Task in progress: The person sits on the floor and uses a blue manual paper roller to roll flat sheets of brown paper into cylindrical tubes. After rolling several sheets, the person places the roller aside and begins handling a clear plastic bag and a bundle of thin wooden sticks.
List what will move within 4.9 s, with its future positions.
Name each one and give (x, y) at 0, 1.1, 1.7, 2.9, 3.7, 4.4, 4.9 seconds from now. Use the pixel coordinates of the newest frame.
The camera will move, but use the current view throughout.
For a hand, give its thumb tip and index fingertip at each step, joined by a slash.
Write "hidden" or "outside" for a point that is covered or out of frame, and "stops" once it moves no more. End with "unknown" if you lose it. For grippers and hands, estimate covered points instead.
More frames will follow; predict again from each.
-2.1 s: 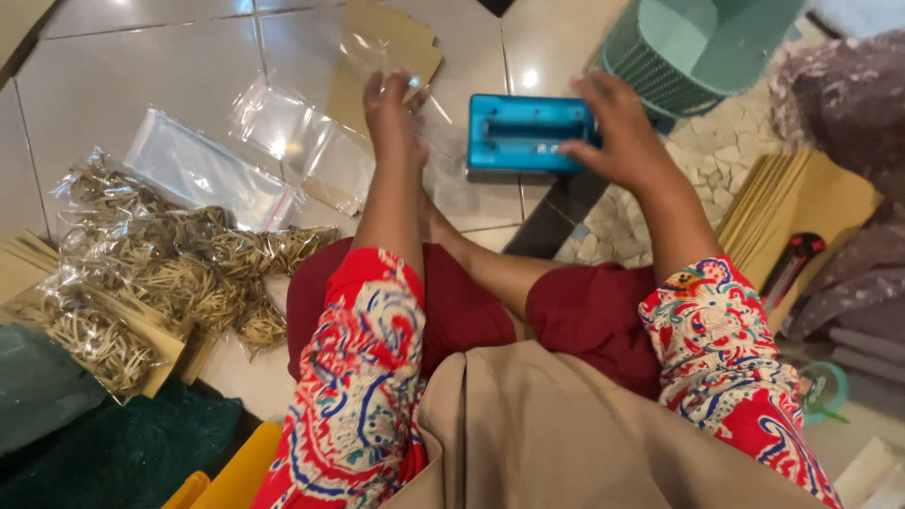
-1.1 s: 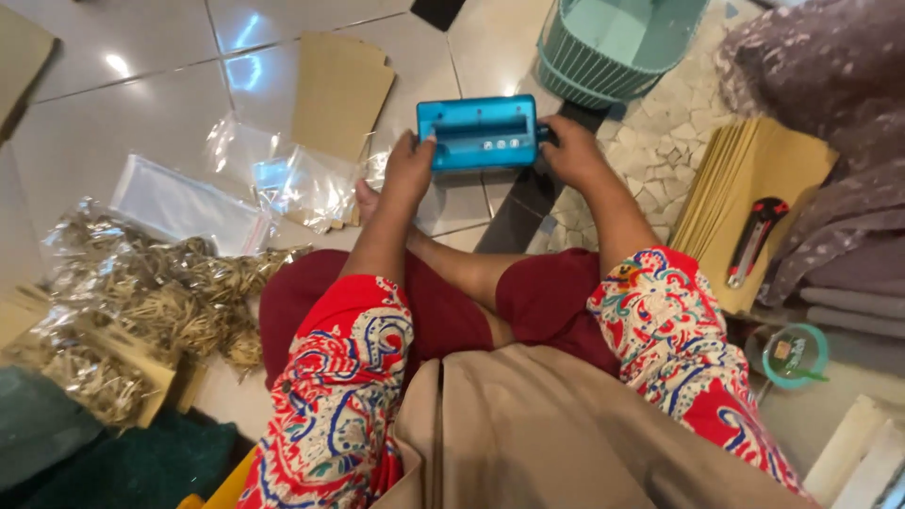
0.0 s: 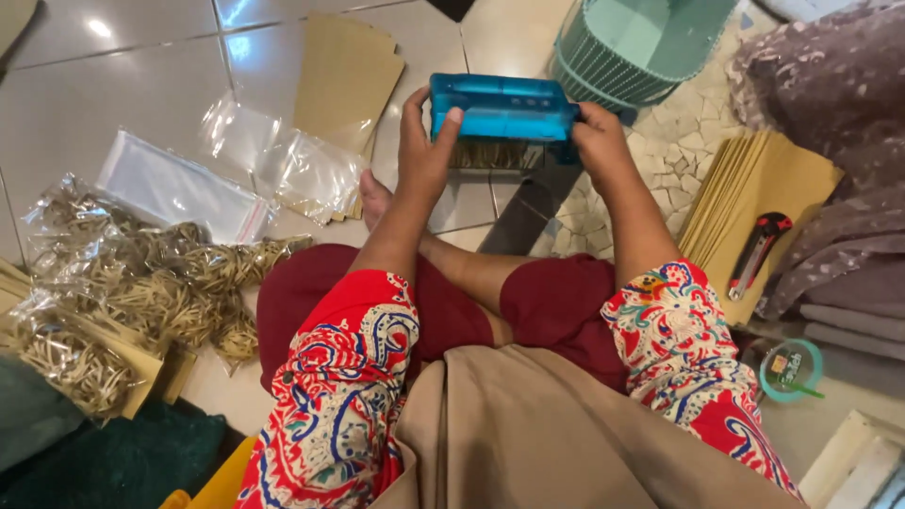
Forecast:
blue paper shredder top with crank: (501, 109) (496, 45) (474, 39) (432, 29) (363, 25) (372, 34) (386, 40)
bunch of shredded brown paper strips: (492, 153) (492, 153) (477, 115) (462, 129) (456, 137) (455, 135) (459, 120)
left hand: (454, 112)/(431, 86) (452, 70)/(436, 69) (443, 67)/(429, 72) (398, 56)/(399, 65) (325, 45)/(344, 80) (325, 44)/(327, 76) (364, 126)/(338, 108)
right hand: (571, 133)/(560, 124) (508, 106)/(549, 73) (489, 108)/(519, 86) (500, 134)/(494, 128) (489, 153)/(476, 151) (476, 152)/(475, 132) (478, 144)/(476, 103)

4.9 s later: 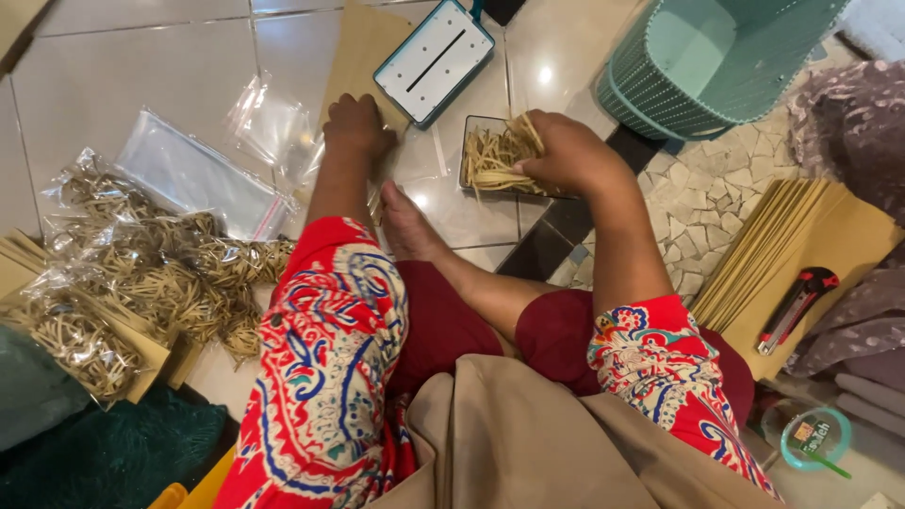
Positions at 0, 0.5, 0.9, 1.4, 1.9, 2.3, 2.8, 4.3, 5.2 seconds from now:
small clear plastic bag: (311, 163) (391, 165) hidden (565, 213) (589, 192) (611, 211) (563, 201) (276, 112) (501, 111)
bunch of shredded brown paper strips: (502, 154) (519, 163) (524, 153) (524, 153) (524, 153) (524, 153) (524, 153) (568, 116) (525, 150)
left hand: (396, 132)/(372, 110) (371, 156)/(361, 134) (445, 118)/(443, 84) (551, 193)/(566, 174) (557, 183)/(549, 177) (555, 196)/(544, 177) (526, 193)/(535, 190) (460, 99)/(456, 103) (474, 161)/(488, 119)
right hand: (517, 173)/(519, 127) (542, 147)/(545, 100) (580, 80)/(575, 52) (631, 156)/(630, 162) (642, 148)/(643, 124) (603, 181)/(603, 158) (582, 178)/(576, 170) (543, 136)/(548, 141) (544, 148)/(546, 147)

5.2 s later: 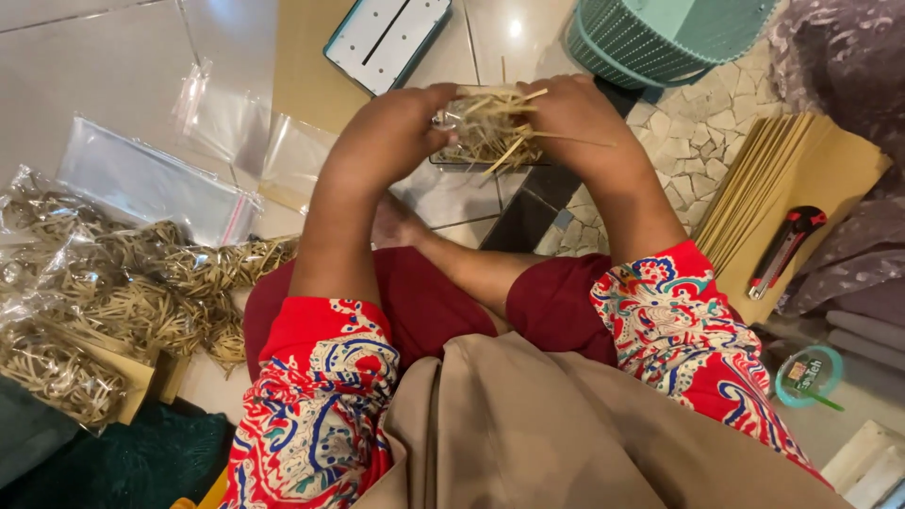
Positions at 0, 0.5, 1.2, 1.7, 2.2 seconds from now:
small clear plastic bag: (464, 124) (487, 125) (471, 125) (464, 129) (463, 140)
left hand: (449, 142)/(458, 93) (481, 149)/(491, 105) (470, 136)/(473, 99) (469, 121)/(466, 99) (477, 131)/(478, 104)
right hand: (521, 119)/(524, 117) (511, 128)/(505, 142) (517, 110)/(507, 99) (499, 106)/(480, 72) (486, 105)/(482, 96)

